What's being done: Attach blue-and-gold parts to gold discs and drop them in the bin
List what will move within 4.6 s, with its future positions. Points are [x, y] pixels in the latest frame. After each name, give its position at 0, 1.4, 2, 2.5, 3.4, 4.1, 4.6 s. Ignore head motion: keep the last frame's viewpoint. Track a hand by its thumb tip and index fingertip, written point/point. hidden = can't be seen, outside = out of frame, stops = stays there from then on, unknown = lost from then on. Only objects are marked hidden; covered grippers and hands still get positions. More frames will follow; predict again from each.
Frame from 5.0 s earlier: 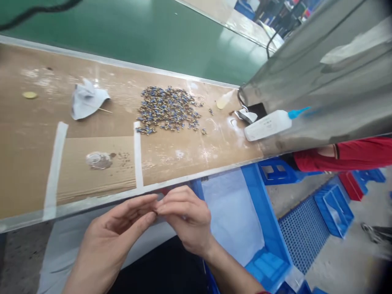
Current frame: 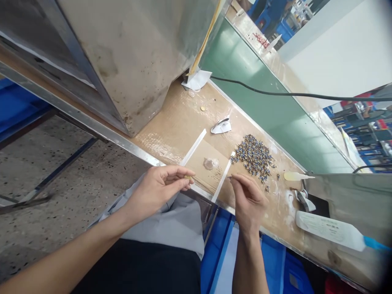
gold disc: [190, 179] [186, 172] [186, 172] [187, 172] [206, 186] hidden hidden
small blue-and-gold part: [230, 177] [214, 163] [220, 162] [223, 165] [212, 184] [208, 187] [207, 194]
left hand: [192, 180]/[195, 176] [191, 172]/[194, 170] [191, 172]/[193, 170] [191, 173]/[194, 169] [206, 190]/[213, 181] [208, 191]/[214, 183] [202, 195]/[211, 192]
right hand: [234, 179]/[232, 177] [224, 166]/[214, 164] [228, 165]/[221, 161] [231, 167]/[225, 164] [218, 188]/[218, 185] [219, 195]/[215, 191] [211, 203]/[213, 201]

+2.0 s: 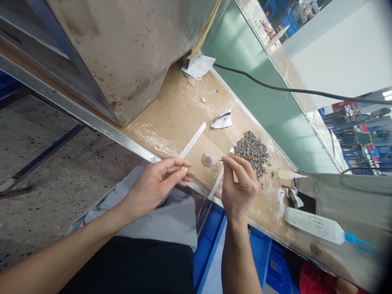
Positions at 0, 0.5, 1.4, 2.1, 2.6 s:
gold disc: [184, 169] [185, 170] [205, 186] hidden hidden
small blue-and-gold part: [221, 160] [224, 163] [213, 184] [209, 187] [207, 195]
left hand: [190, 169]/[192, 167] [190, 171]/[192, 166] [206, 190]/[213, 181] [208, 192]/[215, 183] [202, 196]/[211, 193]
right hand: [229, 163]/[222, 159] [232, 166]/[227, 162] [219, 189]/[220, 186] [219, 196]/[217, 193] [211, 204]/[214, 204]

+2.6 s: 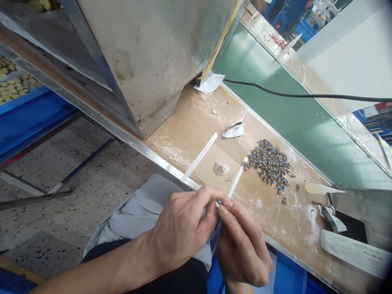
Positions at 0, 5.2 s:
right hand: [222, 213]/[224, 212] [248, 180]/[240, 179]

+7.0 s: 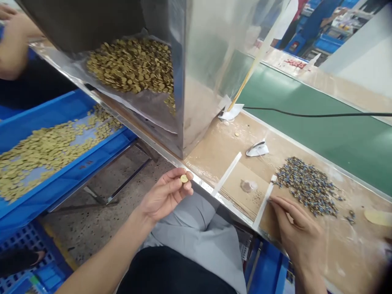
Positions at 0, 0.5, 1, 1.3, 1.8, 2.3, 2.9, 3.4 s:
gold disc: [184, 178] [225, 188] [224, 188] [225, 188] [226, 187] [226, 187] [245, 203] [248, 206]
small blue-and-gold part: hidden [258, 184] [254, 183] [254, 182] [261, 183] [259, 184] [254, 205] [254, 207]
left hand: [185, 182]/[186, 173] [225, 190]/[226, 184] [226, 190]/[227, 184] [226, 192]/[227, 185] [227, 190]/[228, 184] [227, 190]/[229, 183] [248, 206]/[247, 198] [251, 211]/[249, 201]
right hand: [278, 205]/[273, 202] [268, 188]/[261, 186] [264, 186]/[254, 183] [264, 186]/[253, 183] [271, 186]/[263, 182] [269, 187]/[260, 184] [263, 210]/[260, 207] [262, 212]/[259, 209]

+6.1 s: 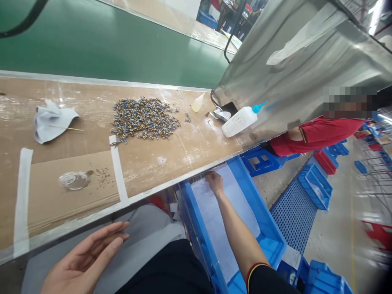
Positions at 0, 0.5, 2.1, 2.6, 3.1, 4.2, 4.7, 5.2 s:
small blue-and-gold part: hidden hidden hidden hidden [91, 186] [16, 208] [29, 202] outside
right hand: [205, 173]/[207, 173] [221, 166]/[218, 169] unknown

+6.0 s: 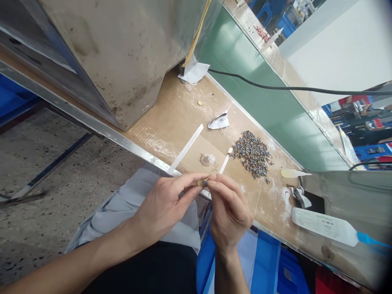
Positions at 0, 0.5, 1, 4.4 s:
small blue-and-gold part: [205, 183] [203, 191] [202, 194] hidden
left hand: [199, 187]/[211, 178] [199, 191]/[209, 185] [197, 195]/[208, 195] outside/[35, 2]
right hand: [212, 187]/[208, 185] [210, 200]/[206, 196] [207, 208]/[204, 205] unknown

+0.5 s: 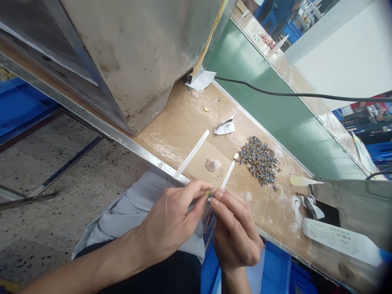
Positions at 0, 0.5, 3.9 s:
left hand: [205, 197]/[216, 191] [204, 201]/[215, 201] [55, 21]/[67, 25]
right hand: [217, 206]/[213, 202] [213, 215]/[211, 211] unknown

